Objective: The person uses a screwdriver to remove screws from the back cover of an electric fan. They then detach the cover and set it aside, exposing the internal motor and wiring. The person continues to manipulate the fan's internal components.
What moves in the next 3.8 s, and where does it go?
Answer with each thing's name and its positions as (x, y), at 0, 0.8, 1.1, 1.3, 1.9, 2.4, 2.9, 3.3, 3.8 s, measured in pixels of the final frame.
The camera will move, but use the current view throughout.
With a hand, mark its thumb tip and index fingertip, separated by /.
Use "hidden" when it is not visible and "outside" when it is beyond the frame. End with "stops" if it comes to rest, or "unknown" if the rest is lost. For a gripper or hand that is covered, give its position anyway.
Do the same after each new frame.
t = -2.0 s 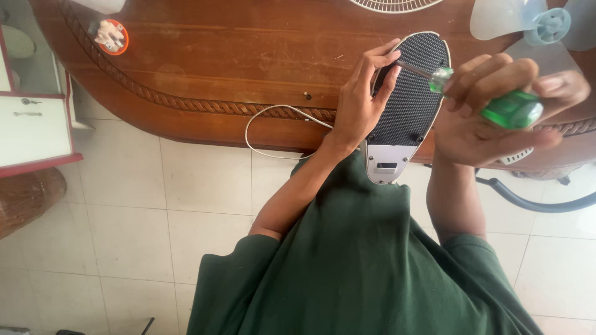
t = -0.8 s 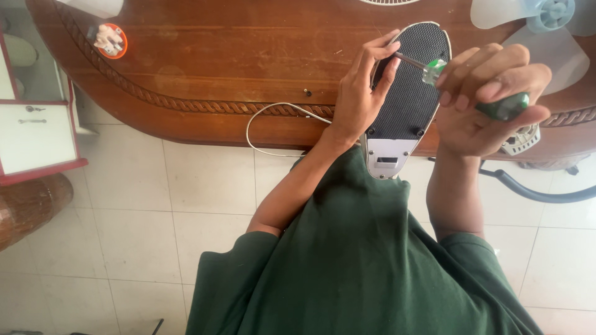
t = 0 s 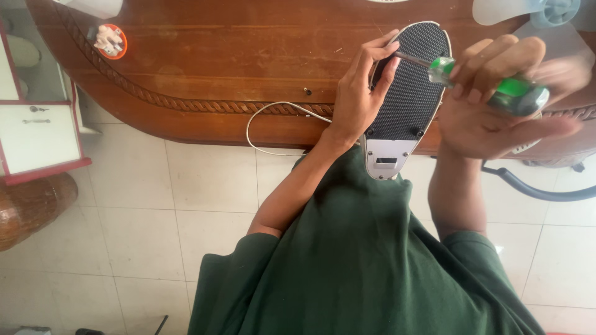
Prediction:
white fan body with black oval base: (407, 98) (411, 104) (412, 103) (411, 105) (405, 108) (409, 106) (405, 105) (410, 109) (414, 103)
green-handled screwdriver: (466, 79) (468, 84) (474, 90) (473, 87) (464, 87) (450, 80) (451, 87) (472, 75) (466, 60)
left hand: (397, 62)/(394, 46) (407, 69)/(405, 54) (405, 68)/(402, 54) (404, 71)/(402, 56) (406, 72)/(406, 55) (403, 70)/(401, 55) (397, 67)/(397, 52) (410, 72)/(409, 55) (412, 64)/(411, 48)
right hand: (553, 139)/(491, 100) (588, 103)/(514, 110) (578, 145)/(523, 113) (572, 155)/(528, 111) (502, 102)/(472, 111) (518, 103)/(505, 91) (580, 164)/(508, 96) (525, 90)/(512, 89) (553, 63)/(522, 79)

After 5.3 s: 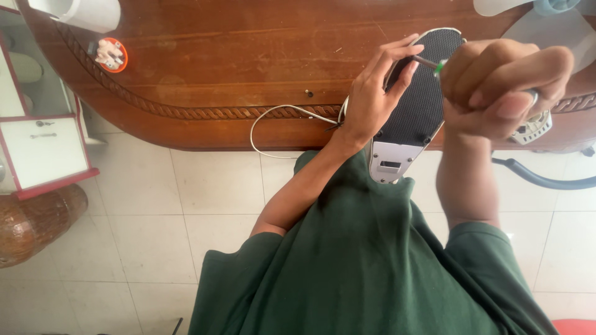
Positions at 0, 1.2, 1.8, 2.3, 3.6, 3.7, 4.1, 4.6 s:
white fan body with black oval base: (413, 104) (419, 105) (417, 100) (406, 94) (410, 91) (410, 92) (405, 87) (403, 86)
green-handled screwdriver: (448, 72) (475, 85) (499, 72) (509, 70) (433, 96) (433, 96) hidden hidden
left hand: (414, 66)/(416, 47) (415, 65)/(417, 46) (404, 61)/(404, 45) (404, 70)/(382, 32) (417, 66)/(390, 36) (415, 67)/(389, 36) (410, 59)/(384, 26) (409, 60)/(385, 26)
right hand: (523, 108)/(500, 87) (498, 136)/(513, 84) (576, 86)/(589, 66) (533, 102)/(524, 97) (441, 85)/(438, 74) (454, 73)/(446, 58) (431, 49)/(430, 16) (433, 44)/(429, 15)

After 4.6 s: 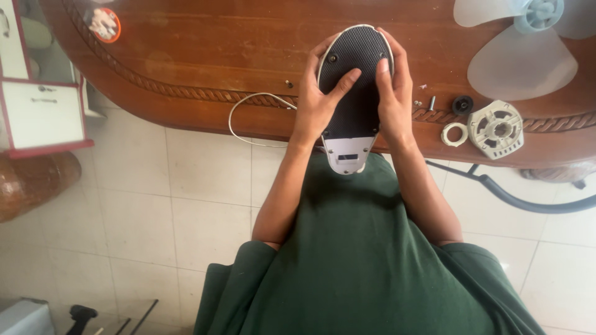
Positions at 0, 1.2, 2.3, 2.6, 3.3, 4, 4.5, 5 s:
white fan body with black oval base: (354, 100) (349, 111) (362, 114) (360, 116) (355, 118) stops
small black rubber foot: (289, 85) (289, 85) (284, 93) stops
left hand: (357, 75)/(339, 39) (358, 59)/(356, 40) (285, 97)/(282, 86) (283, 95)/(281, 91) (286, 98)/(283, 95) (288, 97)/(283, 94) (288, 99)/(283, 94) (290, 102)/(284, 91)
right hand: (382, 61)/(382, 33) (364, 72)/(369, 48) (388, 79)/(391, 60) (383, 82)/(388, 64) (380, 89)/(385, 72) (377, 93)/(383, 74) stops

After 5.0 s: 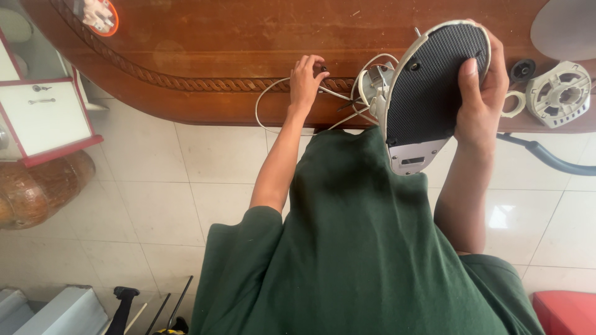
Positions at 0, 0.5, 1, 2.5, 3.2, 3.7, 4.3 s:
white fan body with black oval base: (431, 98) (431, 96) (433, 96) (426, 102) (422, 107) (420, 102) (440, 105)
small black rubber foot: (323, 69) (321, 69) (321, 69) (332, 73) (334, 69) (405, 58) (493, 53)
left hand: (327, 74)/(320, 62) (326, 71)/(322, 66) (326, 70)/(324, 66) (335, 74)/(334, 68) (339, 67)/(334, 61) (399, 65)/(390, 49) (486, 51)/(482, 35)
right hand: (468, 62)/(471, 35) (470, 61)/(473, 32) (470, 61)/(472, 34) (463, 52)/(461, 17) (458, 56)/(453, 21) (456, 55)/(470, 12) outside

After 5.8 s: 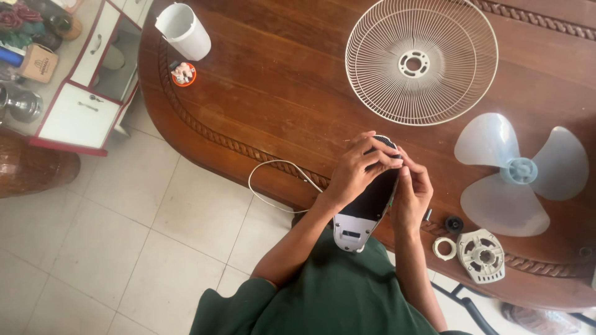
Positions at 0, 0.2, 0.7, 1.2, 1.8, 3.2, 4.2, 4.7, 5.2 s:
small black rubber foot: (399, 158) (400, 156) (402, 162) hidden hidden hidden (403, 163) (402, 167) (399, 172)
left hand: (396, 165)/(396, 161) (395, 165)/(397, 161) (400, 170)/(400, 154) (397, 169)/(396, 161) (396, 168)/(399, 161) (402, 175)/(403, 165) (393, 171)/(404, 156) (389, 171)/(396, 153) (390, 159)/(386, 128)

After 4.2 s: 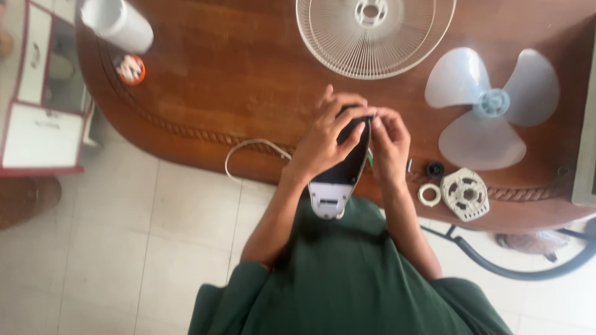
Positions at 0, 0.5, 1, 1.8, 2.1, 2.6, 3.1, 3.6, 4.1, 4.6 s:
left hand: (362, 129)/(369, 111) (358, 129)/(361, 109) (357, 117)/(346, 83) (345, 107)/(343, 88) (350, 111)/(345, 90) (360, 112)/(351, 89) (364, 116)/(366, 97) (367, 130)/(369, 116) (371, 127)/(371, 115) (372, 128)/(374, 116)
right hand: (376, 122)/(376, 112) (374, 129)/(375, 120) (373, 134)/(375, 126) (372, 133)/(372, 125) (370, 133)/(370, 124) (375, 129)/(376, 124) (380, 126)/(387, 113) (378, 124)/(380, 121) (379, 126)/(381, 127) (378, 128)/(382, 128)

